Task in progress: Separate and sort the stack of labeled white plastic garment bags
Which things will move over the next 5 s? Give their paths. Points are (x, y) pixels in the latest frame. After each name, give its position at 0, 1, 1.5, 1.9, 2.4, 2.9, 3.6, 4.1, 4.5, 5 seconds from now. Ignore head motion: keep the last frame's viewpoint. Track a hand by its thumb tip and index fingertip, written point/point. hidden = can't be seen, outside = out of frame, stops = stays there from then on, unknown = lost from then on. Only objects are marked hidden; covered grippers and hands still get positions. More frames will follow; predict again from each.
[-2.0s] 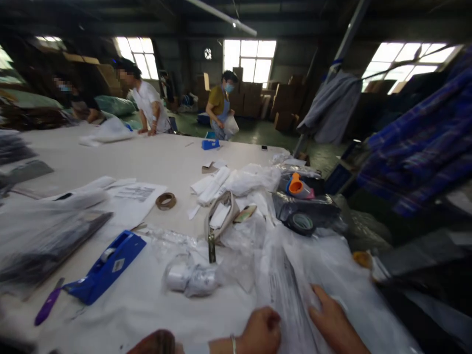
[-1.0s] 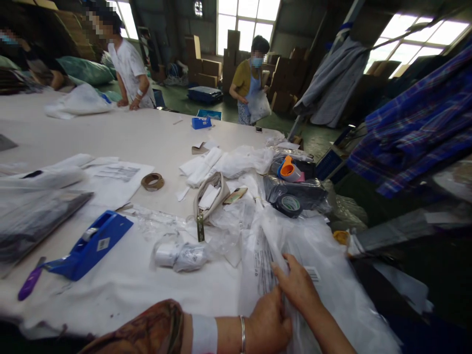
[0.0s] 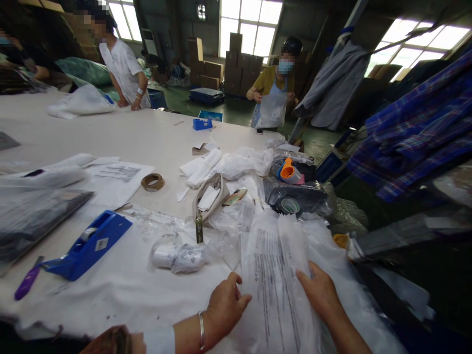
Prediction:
stack of white printed plastic bags: (280, 280) (278, 281) (278, 281) (279, 281) (281, 275) (284, 272) (285, 280) (286, 268) (286, 272) (285, 280)
left hand: (245, 298)/(240, 286) (252, 289)/(247, 266) (253, 255)/(245, 235) (249, 268)/(243, 250) (269, 280)/(265, 258) (290, 291)/(285, 260) (256, 286)/(253, 270) (287, 307)/(292, 294) (290, 313)/(295, 291) (294, 312)/(290, 289)
right hand: (300, 269)/(298, 267) (298, 269)/(297, 267) (297, 269)/(295, 268) (297, 270)/(295, 267) (279, 282)/(274, 279) (281, 291)/(289, 270) (311, 281)/(308, 270) (301, 281)/(297, 268) (301, 289)/(294, 265) (296, 281)/(295, 265)

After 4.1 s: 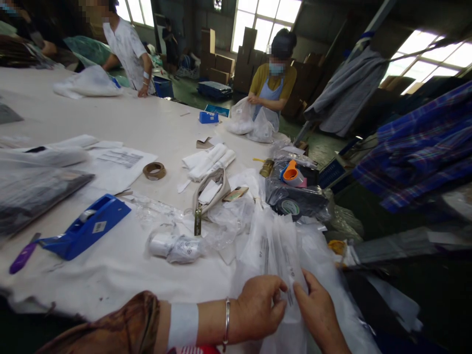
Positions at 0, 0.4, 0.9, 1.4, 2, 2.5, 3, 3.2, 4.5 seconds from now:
stack of white printed plastic bags: (282, 267) (281, 271) (280, 280) (285, 286) (278, 284) (277, 291) (277, 292) (278, 295) (283, 285)
left hand: (281, 305)/(286, 294) (283, 311)/(289, 291) (287, 311)/(285, 289) (252, 278)/(254, 269) (252, 300)/(247, 298) (237, 323)/(238, 312) (237, 301)/(237, 304) (238, 306)/(232, 308) (253, 273)/(252, 261)
right hand: (296, 281)/(293, 269) (296, 290)/(290, 266) (292, 281)/(290, 266) (310, 283)/(309, 282) (298, 275)/(297, 277) (297, 273)/(297, 274) (298, 274)/(298, 275) (299, 276)/(300, 274) (304, 282)/(303, 280)

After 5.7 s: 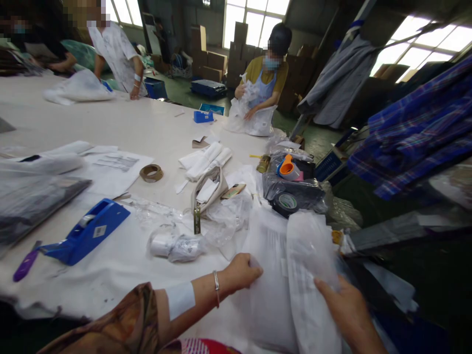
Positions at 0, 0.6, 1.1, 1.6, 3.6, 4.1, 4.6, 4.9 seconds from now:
stack of white printed plastic bags: (306, 280) (336, 294) (285, 264) (265, 264) (308, 299) stops
translucent printed plastic bag: (265, 275) (264, 258) (208, 242) (188, 240) (211, 218) (208, 223) (198, 225) (195, 223)
translucent plastic bag with barcode: hidden hidden hidden hidden (283, 260) (285, 265) (300, 269) (305, 266)
left hand: (261, 270)/(258, 273) (261, 211)/(258, 218) (190, 197)/(194, 197) (170, 194)/(186, 190) (217, 178)/(209, 177) (209, 185)/(201, 181) (198, 186)/(193, 184) (195, 186)/(190, 184)
right hand: (320, 276)/(319, 275) (342, 284)/(341, 280) (289, 256)/(285, 255) (269, 250)/(265, 247) (303, 269)/(300, 266) (292, 316)/(278, 296) (328, 287)/(312, 276) (338, 274)/(328, 269)

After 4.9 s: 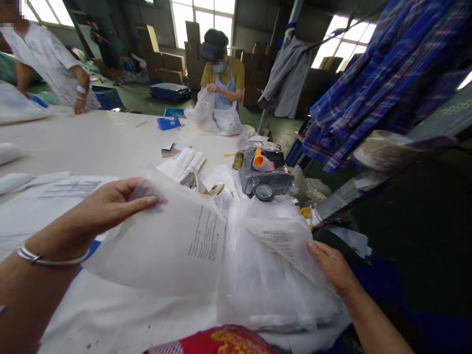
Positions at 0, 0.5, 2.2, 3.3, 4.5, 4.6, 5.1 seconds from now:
stack of white printed plastic bags: (273, 277) (273, 277) (273, 277) (273, 277) (273, 277) (273, 277) (262, 260)
translucent printed plastic bag: (168, 236) (167, 236) hidden hidden outside stops
translucent plastic bag with barcode: (284, 246) (286, 245) hidden (276, 250) (272, 254) (273, 252) (271, 247)
left hand: (160, 200)/(157, 198) (157, 204)/(158, 201) (265, 232)/(265, 227) (246, 255)/(244, 246) (246, 270)/(247, 264) stops
right hand: (308, 245)/(302, 243) (320, 233)/(319, 232) unknown

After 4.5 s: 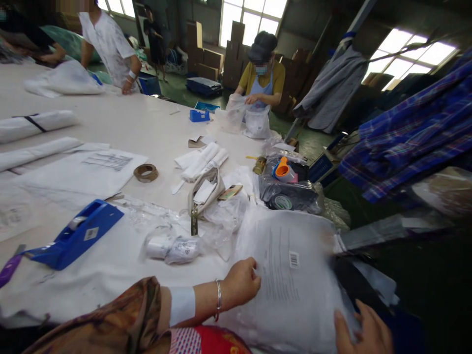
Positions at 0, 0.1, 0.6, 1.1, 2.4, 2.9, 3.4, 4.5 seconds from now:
stack of white printed plastic bags: (288, 285) (288, 285) (285, 276) (283, 271) (285, 269) (299, 272) (281, 269) (289, 267)
translucent plastic bag with barcode: (286, 270) (287, 269) (285, 263) (287, 259) hidden hidden hidden hidden
left hand: (255, 279)/(257, 273) (256, 280)/(258, 274) (254, 279)/(256, 270) (258, 279)/(260, 276) (247, 271)/(244, 260) (248, 268)/(244, 260) (252, 272)/(254, 275) (245, 261)/(242, 255)
right hand: (332, 310)/(350, 300) (301, 290)/(310, 278) (264, 247)/(261, 251) (257, 249)/(261, 250) (310, 255)/(310, 256) unknown

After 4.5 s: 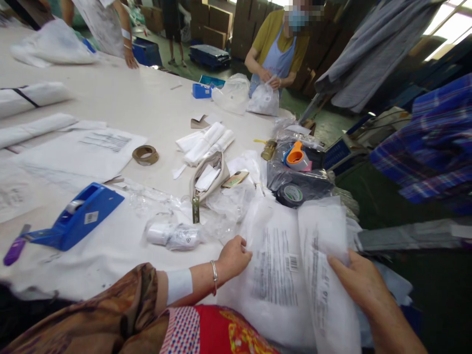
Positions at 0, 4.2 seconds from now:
stack of white printed plastic bags: (299, 270) (335, 294)
left hand: (249, 255)/(246, 248) (351, 333)/(341, 286)
right hand: (328, 256)/(326, 253) (418, 314)/(415, 301)

